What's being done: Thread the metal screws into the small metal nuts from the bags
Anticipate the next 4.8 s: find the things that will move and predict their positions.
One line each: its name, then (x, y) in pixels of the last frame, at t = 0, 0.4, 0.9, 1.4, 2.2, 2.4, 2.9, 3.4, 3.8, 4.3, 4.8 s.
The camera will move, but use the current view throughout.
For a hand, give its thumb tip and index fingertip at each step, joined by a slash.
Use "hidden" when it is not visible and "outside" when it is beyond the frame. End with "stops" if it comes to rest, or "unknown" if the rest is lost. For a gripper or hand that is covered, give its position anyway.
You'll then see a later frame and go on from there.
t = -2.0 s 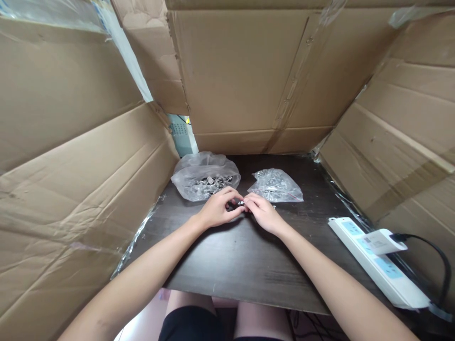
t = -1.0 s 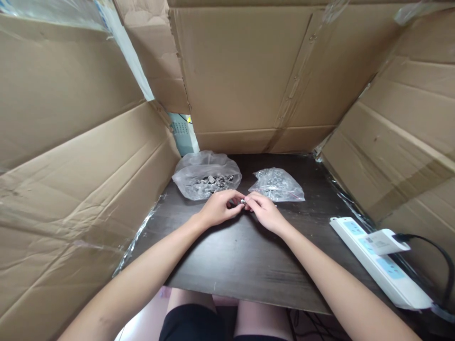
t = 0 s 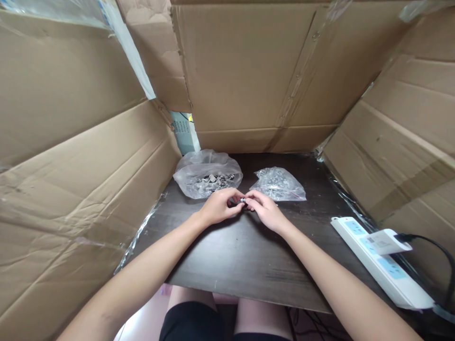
left hand: (242, 205)/(245, 201) (242, 207)/(246, 202) (242, 206)/(246, 202) (242, 207)/(245, 202) (242, 208)/(246, 203) (242, 207)/(246, 203) (241, 208)/(245, 203) (240, 208)/(244, 203) (239, 210)/(244, 205) (240, 209)/(242, 206) (240, 209)/(238, 211)
right hand: (245, 199)/(244, 205) (246, 198)/(247, 210) (246, 200)/(249, 212) (245, 199)/(246, 209) (245, 201)/(248, 211) (246, 198)/(250, 211) (246, 199)/(249, 212) (245, 198)/(248, 212) (245, 204)/(246, 213) (244, 204)/(246, 214) (240, 207)/(242, 216)

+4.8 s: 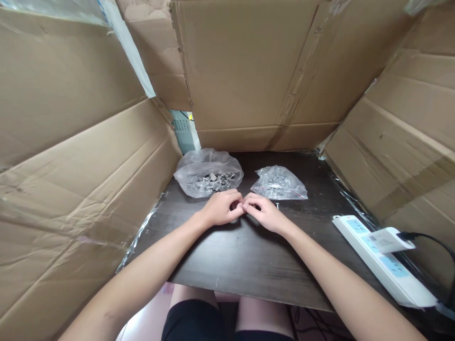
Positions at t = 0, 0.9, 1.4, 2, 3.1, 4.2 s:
left hand: (240, 208)/(239, 210) (242, 204)/(246, 199) stops
right hand: (241, 206)/(243, 215) (244, 200)/(245, 203) (244, 202)/(245, 203) (243, 202)/(244, 200) (246, 199)/(247, 208) (245, 201)/(248, 210)

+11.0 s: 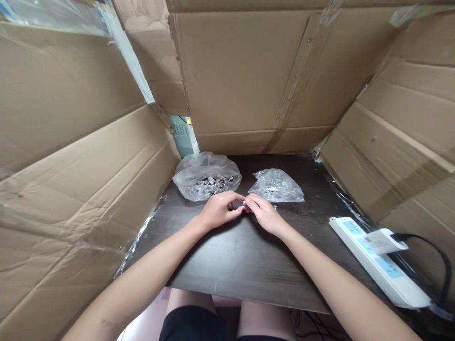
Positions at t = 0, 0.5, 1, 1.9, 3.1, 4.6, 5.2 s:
metal screw: (244, 204) (245, 203) (243, 204) (232, 191) hidden hidden hidden
small metal nut: (245, 204) (246, 203) (245, 204) (234, 191) hidden hidden hidden
left hand: (243, 207)/(247, 202) (244, 208)/(246, 204) (244, 207)/(245, 203) (232, 191)/(228, 188) (238, 211)/(242, 209) stops
right hand: (246, 198)/(248, 210) (246, 200)/(246, 206) (246, 202)/(246, 208) (251, 200)/(245, 196) (272, 189)/(272, 185) (270, 193)/(265, 192) (270, 192)/(266, 192)

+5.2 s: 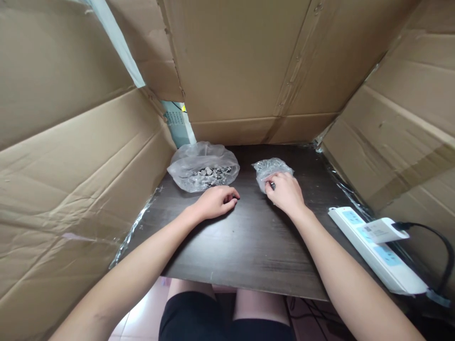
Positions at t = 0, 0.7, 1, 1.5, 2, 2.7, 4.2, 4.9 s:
left hand: (234, 202)/(237, 201) (234, 202)/(237, 201) (234, 202)/(238, 201) (241, 201)/(243, 187) (244, 192)/(245, 190) (238, 195)/(239, 195) (239, 192)/(234, 190) (236, 191)/(234, 190)
right hand: (266, 184)/(262, 183) (267, 180)/(263, 180) (267, 180)/(263, 180) (249, 191)/(241, 190) (251, 194)/(240, 190) (273, 181)/(269, 180) (243, 188)/(239, 192) (244, 191)/(239, 191)

